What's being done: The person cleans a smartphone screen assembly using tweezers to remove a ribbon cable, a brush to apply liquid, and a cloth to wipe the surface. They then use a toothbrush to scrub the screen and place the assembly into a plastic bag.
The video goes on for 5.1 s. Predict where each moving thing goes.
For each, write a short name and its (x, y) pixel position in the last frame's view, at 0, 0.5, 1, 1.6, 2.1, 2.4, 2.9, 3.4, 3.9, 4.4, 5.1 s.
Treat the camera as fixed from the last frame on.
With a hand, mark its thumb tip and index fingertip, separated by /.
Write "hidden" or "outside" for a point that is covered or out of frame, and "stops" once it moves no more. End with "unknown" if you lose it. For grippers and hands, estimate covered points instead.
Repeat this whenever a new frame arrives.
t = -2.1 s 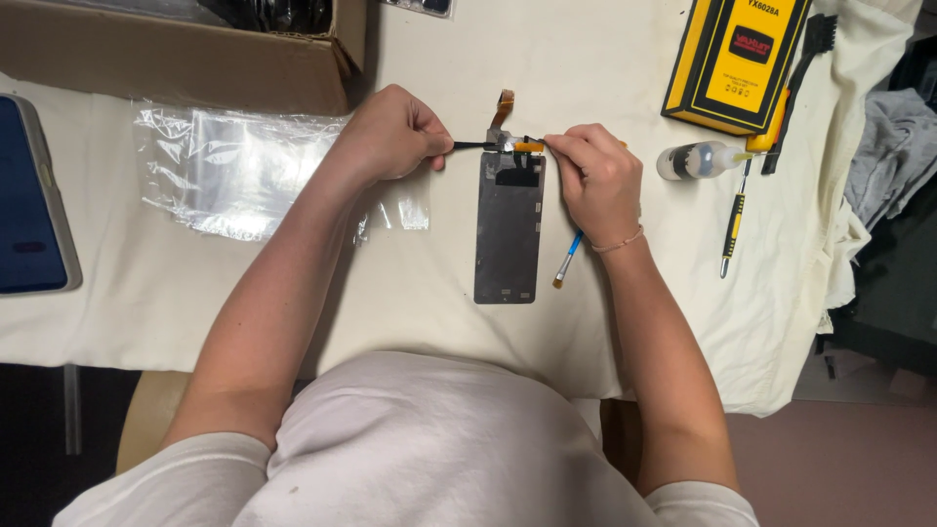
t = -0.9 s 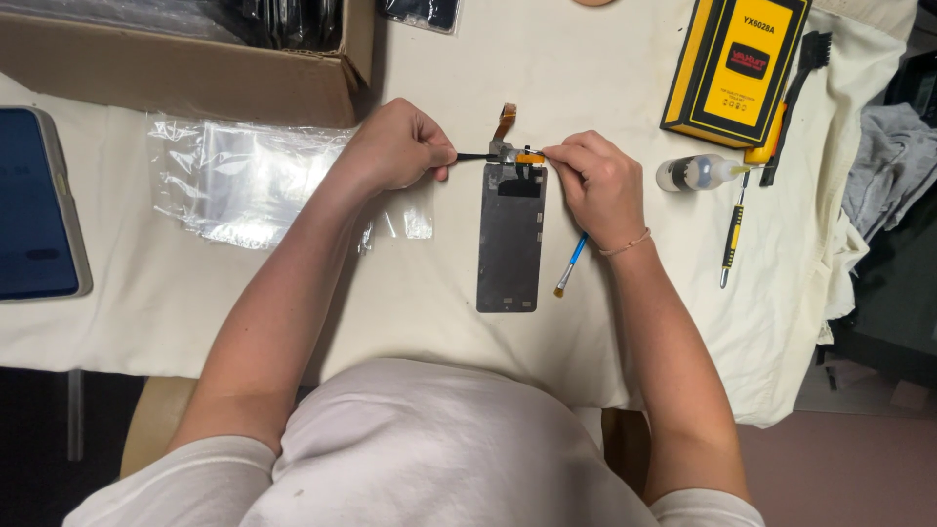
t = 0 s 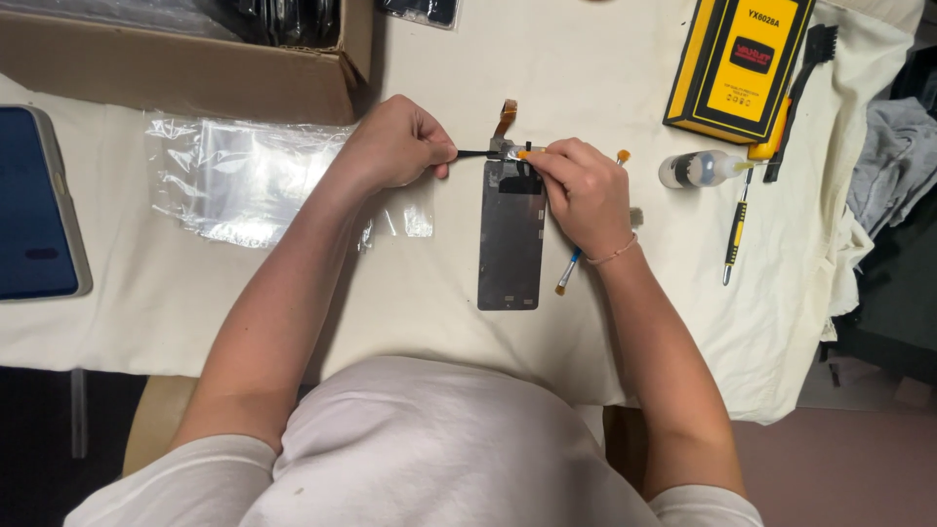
phone screen assembly with orange ribbon cable: (511, 233) (513, 233) (514, 240) (522, 256) (526, 262) (526, 266) (557, 300) (564, 308) (539, 251) (529, 249) (529, 249)
black tweezers: (463, 154) (463, 153) (462, 157) (461, 172) (441, 189) (417, 181) (515, 240) (663, 320) (672, 305) (682, 288) hidden
black tweezers: (518, 157) (538, 169) (583, 163) (528, 178) (524, 199) (535, 208) (668, 270) (667, 277) (667, 277) (667, 277) hidden
blue double-ended brush: (575, 256) (575, 256) (575, 256) (575, 256) (575, 256) (575, 256) (575, 256) (575, 256) (575, 256) (643, 266) (491, 348)
needle-tip squeeze bottle: (698, 168) (698, 168) (698, 168) (698, 168) (698, 168) (698, 168) (698, 168) (698, 168) (698, 168) (774, 211) (749, 289)
left hand: (443, 154)/(449, 169) (447, 150)/(442, 179) (449, 152)/(440, 181) (445, 169)/(444, 176) (418, 191)/(411, 198) (402, 192)/(404, 184) (495, 251)/(510, 234) (598, 353)/(599, 313) (504, 287)/(525, 255) (632, 290)/(630, 289) (509, 302)/(529, 283)
right hand: (539, 160)/(528, 160) (558, 172)/(546, 174) (582, 161)/(574, 154) (549, 176)/(538, 178) (546, 202)/(537, 203) (553, 213)/(545, 208) (657, 263)/(674, 252) (685, 303)/(682, 294) (667, 205)/(740, 184) (743, 215)/(779, 200) (767, 326)/(770, 269)

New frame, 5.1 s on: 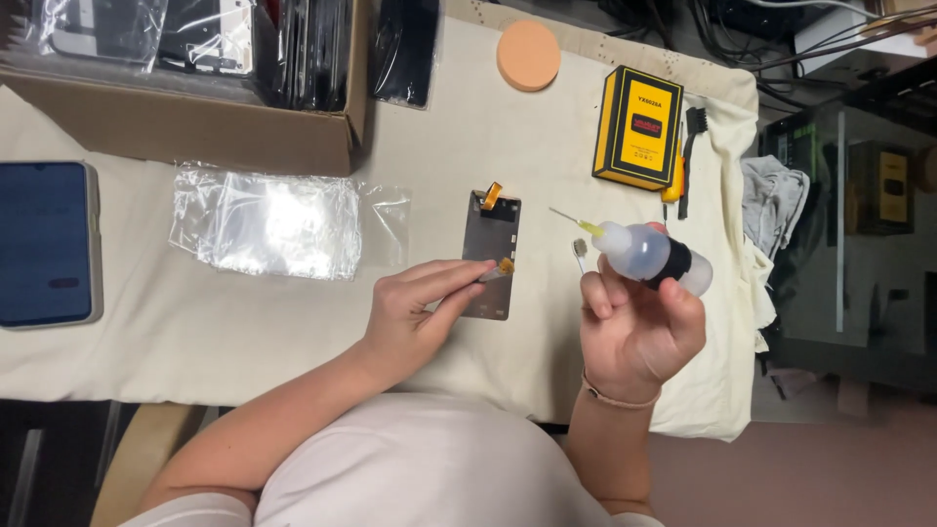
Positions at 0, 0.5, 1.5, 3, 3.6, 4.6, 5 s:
blue double-ended brush: (461, 288) (461, 294) (473, 303) (479, 308) (482, 307) (469, 299) (450, 287)
needle-tip squeeze bottle: (651, 256) (690, 271) (693, 278) (697, 281) (692, 288) (593, 186) (597, 188)
left hand: (477, 286)/(490, 265) (475, 290)/(489, 268) (486, 298)/(498, 282) (484, 303)/(500, 292) (485, 303)/(501, 294) (476, 296)/(494, 282) (457, 299)/(461, 301)
right hand: (671, 285)/(664, 242) (719, 285)/(682, 230) (695, 281)/(668, 243) (700, 279)/(671, 249) (692, 287)/(659, 257) (614, 187)/(568, 174) (555, 234)/(511, 261)

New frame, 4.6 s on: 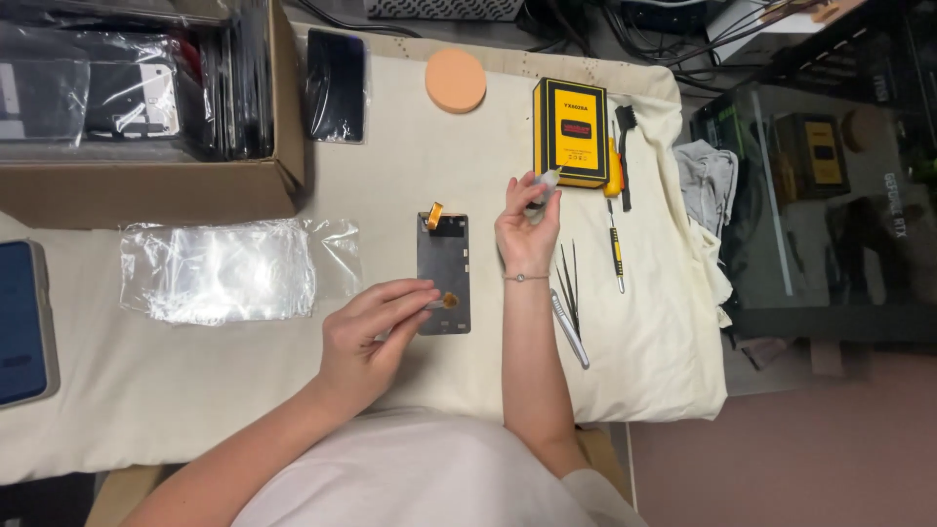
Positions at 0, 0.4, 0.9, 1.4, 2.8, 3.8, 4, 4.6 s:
blue double-ended brush: (417, 313) (395, 303) (517, 269) (488, 282) (498, 265) (474, 241) (472, 240) (521, 250)
left hand: (424, 309)/(437, 292) (402, 314)/(406, 315) (428, 319)/(422, 292) (425, 322)/(413, 272) (428, 331)/(409, 270) (430, 332)/(404, 266) stops
right hand: (558, 188)/(515, 183) (504, 241)/(464, 272) (493, 261)/(484, 266) (463, 275)/(453, 281) (477, 256)/(467, 257) (451, 231)/(442, 233) (451, 230)/(441, 232) (502, 244)/(489, 248)

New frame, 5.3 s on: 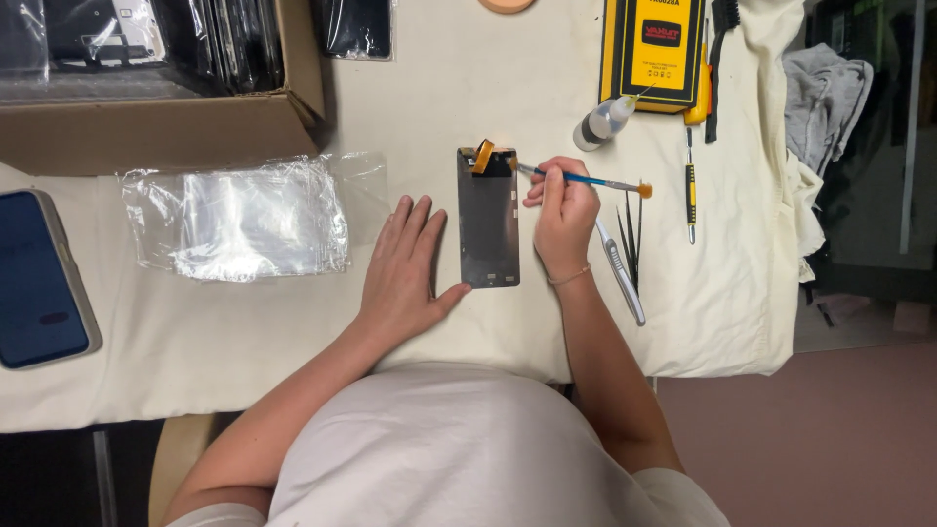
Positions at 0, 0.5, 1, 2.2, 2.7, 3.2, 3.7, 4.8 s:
blue double-ended brush: (581, 179) (580, 199) (562, 222) (586, 271) (563, 263) (572, 267) (549, 250) (548, 280)
left hand: (469, 286)/(441, 212) (470, 285)/(441, 213) (469, 286)/(441, 213) (468, 283)/(451, 233) (467, 284)/(452, 233) (467, 282)/(451, 231) (464, 283)/(449, 232) (450, 286)/(455, 233)
right hand: (558, 168)/(544, 173) (556, 193)/(541, 200) (537, 213)/(524, 223) (561, 261)/(542, 271) (535, 254)/(522, 267) (541, 259)/(529, 276) (518, 241)/(508, 249) (521, 274)/(508, 282)

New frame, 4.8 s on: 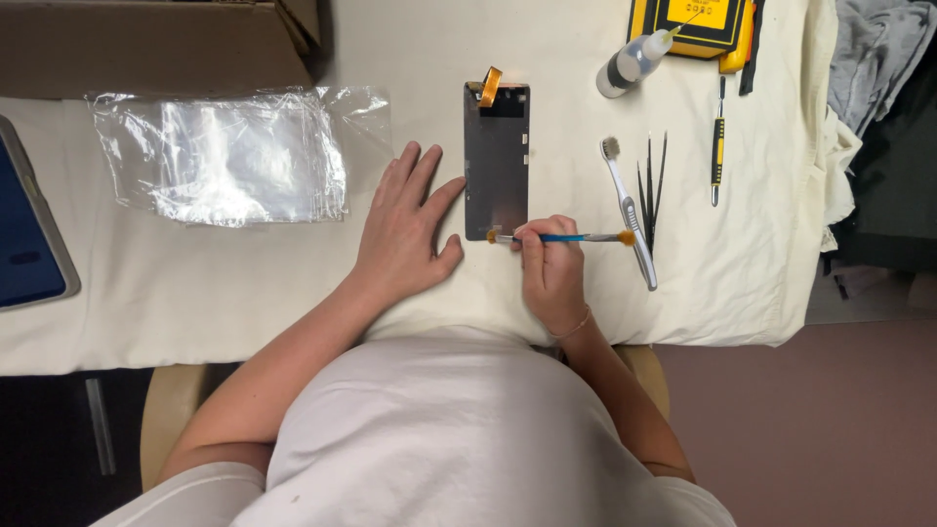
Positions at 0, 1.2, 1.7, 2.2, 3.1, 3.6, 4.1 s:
blue double-ended brush: (559, 237) (590, 234) (600, 256) (545, 214) (549, 155) (596, 124) (569, 135)
right hand: (530, 230)/(516, 239) (560, 220)/(544, 231) (569, 243)/(553, 252) (513, 210)/(503, 219) (521, 146)/(508, 157) (573, 114)/(557, 118) (544, 120)/(533, 121)

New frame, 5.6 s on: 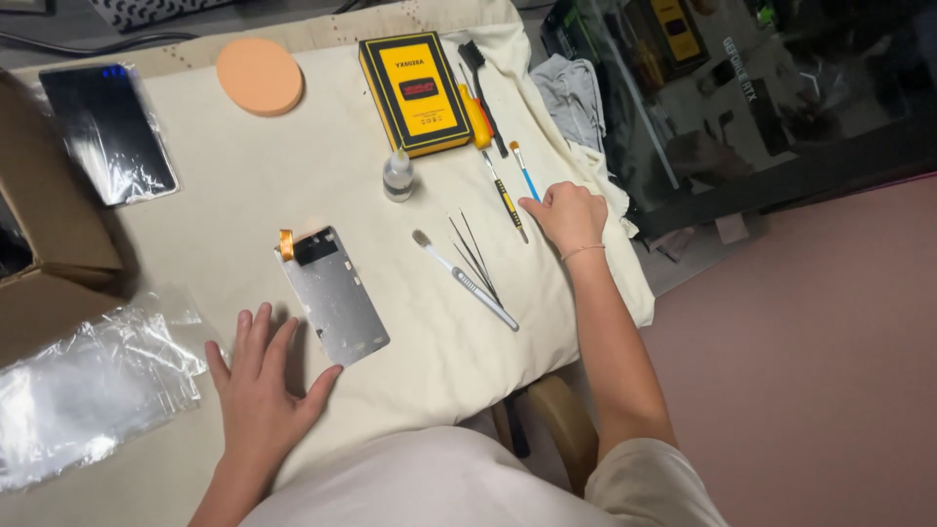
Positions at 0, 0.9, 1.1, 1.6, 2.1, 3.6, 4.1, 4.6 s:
gray cloth: (571, 100) (508, 331) (365, 379) (458, 419) (408, 379) (399, 399) (400, 414) (386, 357)
left hand: (336, 369)/(293, 322) (387, 400)/(407, 275) (372, 360)/(349, 300) (421, 409)/(412, 350) (281, 301)/(281, 251) (281, 288)/(277, 240) (282, 288)/(278, 240) (294, 296)/(275, 239)
right hand: (521, 200)/(551, 218) (512, 294)/(529, 275) (406, 388)/(430, 315) (586, 395)/(560, 413) (386, 280)/(376, 262) (365, 332)/(337, 342) (383, 365)/(355, 377) (329, 252)/(298, 254)

